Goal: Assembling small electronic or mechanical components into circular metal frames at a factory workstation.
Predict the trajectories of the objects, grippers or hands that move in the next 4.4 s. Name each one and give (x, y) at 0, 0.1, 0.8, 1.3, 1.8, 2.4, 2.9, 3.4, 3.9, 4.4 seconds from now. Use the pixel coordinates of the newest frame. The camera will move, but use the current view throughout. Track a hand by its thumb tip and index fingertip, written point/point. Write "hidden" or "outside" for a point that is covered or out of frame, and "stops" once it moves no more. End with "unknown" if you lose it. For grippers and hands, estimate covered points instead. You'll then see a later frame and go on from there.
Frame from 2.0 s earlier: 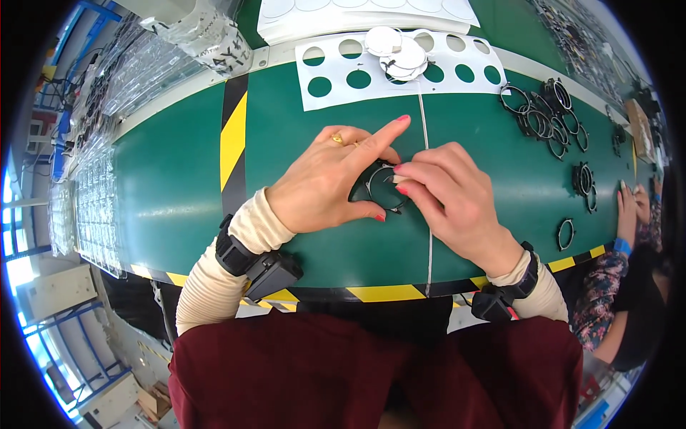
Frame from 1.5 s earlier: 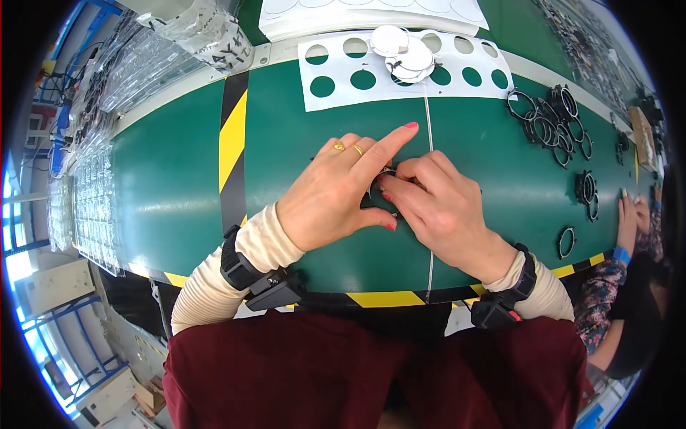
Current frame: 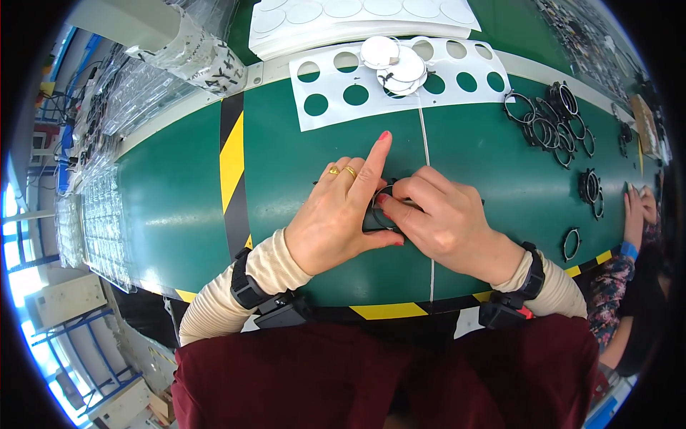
black metal watch case ring: (392, 206) (395, 210) (392, 219) (397, 220) (400, 219) (429, 226) (435, 225) (435, 216) (437, 217) (431, 223)
left hand: (392, 243)/(387, 133) (391, 243)/(391, 136) (380, 237)/(398, 147) (384, 237)/(406, 148) (389, 241)/(410, 148) (414, 248)/(440, 150) (413, 243)/(447, 147) (418, 240)/(446, 139) (420, 239)/(450, 143) (415, 242)/(444, 147)
right hand: (406, 212)/(394, 203) (407, 219)/(396, 212) (403, 217)/(393, 212) (408, 220)/(400, 213) (409, 219)/(406, 212) (430, 227)/(432, 226) (435, 227)/(441, 227) (435, 212)/(439, 211) (443, 224)/(444, 218) (432, 221)/(441, 221)

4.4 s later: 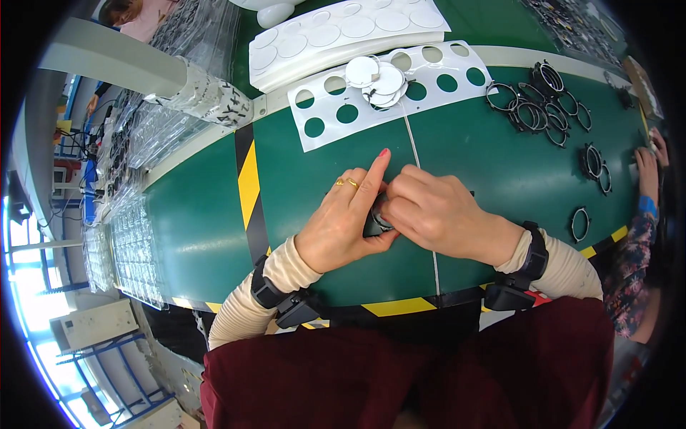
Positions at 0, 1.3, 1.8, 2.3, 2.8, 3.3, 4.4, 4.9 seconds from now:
left hand: (387, 232)/(386, 150) (392, 229)/(405, 156) (387, 233)/(407, 156) (383, 236)/(401, 161) (376, 234)/(394, 161) stops
right hand: (394, 211)/(399, 210) (402, 214)/(406, 210) (409, 222)/(408, 218) (392, 216)/(398, 213) (388, 218)/(393, 215) (387, 216)/(392, 213) (389, 209)/(389, 205) (392, 214)/(392, 210)

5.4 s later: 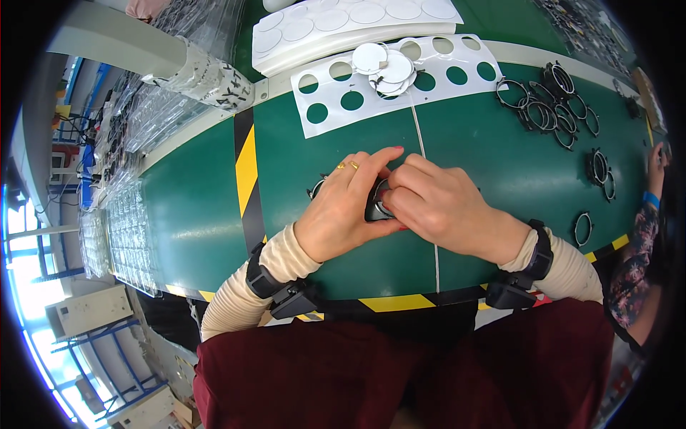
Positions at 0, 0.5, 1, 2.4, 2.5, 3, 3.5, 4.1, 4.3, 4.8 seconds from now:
black metal watch case ring: (393, 198) (394, 200) (394, 201) (394, 201) (395, 202) (396, 204) (396, 202) (388, 209) (382, 214) (377, 221)
left hand: (397, 224)/(401, 149) (395, 226)/(399, 157) (395, 229)/(400, 162) (393, 227)/(402, 162) (394, 228)/(404, 162) (394, 229)/(402, 164) (394, 226)/(402, 163) (388, 235)/(397, 169) (384, 238)/(392, 170) (378, 249)/(384, 177)
right hand: (399, 202)/(397, 199) (397, 199)/(399, 198) (399, 204)/(398, 201) (400, 206)/(401, 204) (402, 209)/(404, 206) (398, 206)/(401, 202) (398, 205)/(399, 201) (394, 222)/(390, 218) (389, 219)/(383, 214) (380, 223)/(375, 220)

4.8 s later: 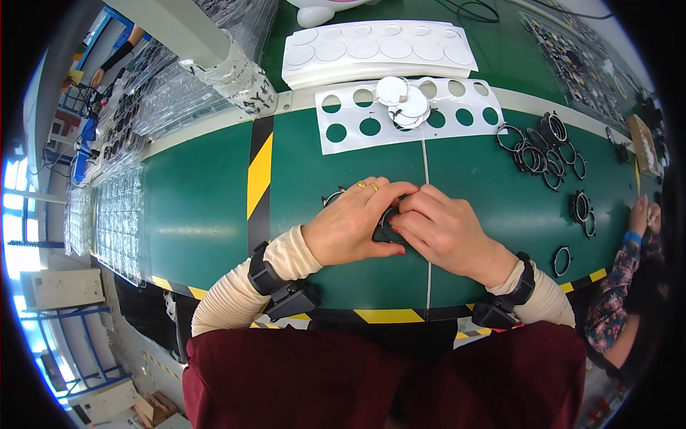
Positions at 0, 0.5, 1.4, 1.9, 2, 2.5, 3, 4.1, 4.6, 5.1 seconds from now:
left hand: (397, 249)/(413, 189) (390, 247)/(406, 188) (384, 251)/(413, 188) (376, 233)/(403, 175) (373, 229)/(397, 170) (391, 241)/(410, 167) (396, 242)/(415, 168) stops

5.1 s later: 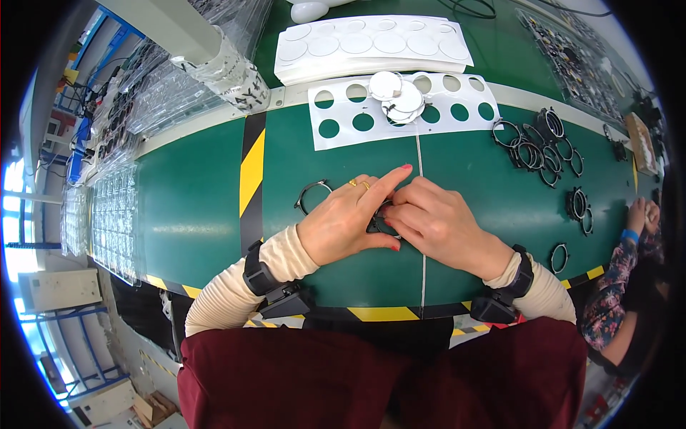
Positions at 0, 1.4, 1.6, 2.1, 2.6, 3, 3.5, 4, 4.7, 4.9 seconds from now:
black metal watch case ring: (392, 218) (400, 216) (401, 218) (395, 216) (398, 214) (394, 213) (392, 214) (389, 216) (375, 224) (376, 222)
left hand: (390, 245)/(407, 165) (399, 245)/(416, 173) (399, 246)/(415, 173) (395, 244)/(410, 175) (396, 243)/(412, 171) (394, 242)/(410, 171) (392, 241)/(408, 172) (389, 241)/(408, 170) (374, 248)/(390, 179) (373, 248)/(390, 179)
right hand: (395, 220)/(394, 214) (409, 228)/(403, 223) (408, 228)/(404, 222) (398, 217)/(395, 212) (404, 225)/(403, 221) (399, 213)/(397, 206) (397, 216)/(396, 213) (398, 224)/(395, 220) (378, 226)/(375, 222) (381, 231)/(375, 226)

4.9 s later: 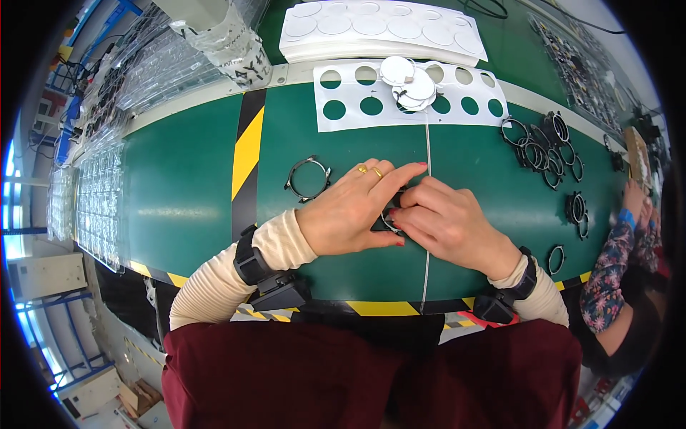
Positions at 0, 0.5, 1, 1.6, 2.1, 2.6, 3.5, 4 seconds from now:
black metal watch case ring: (400, 211) (398, 212) (392, 230) (392, 230) (401, 222) (418, 202) hidden hidden
small tape-wrapped metal pick tool: hidden (411, 199) (409, 202) (401, 208) (419, 239) (435, 220) (496, 227) (560, 236)
left hand: (393, 240)/(422, 163) (392, 241)/(419, 157) (379, 264)/(404, 170) (380, 211)/(383, 193) (357, 184)/(357, 180) (365, 229)/(371, 228) (462, 211)/(474, 127) (522, 225)/(521, 140)
right hand: (403, 221)/(399, 216) (404, 210)/(400, 198) (400, 212)/(397, 189) (401, 213)/(398, 201) (416, 236)/(421, 224) (431, 223)/(438, 217) (493, 216)/(511, 200) (553, 234)/(570, 228)

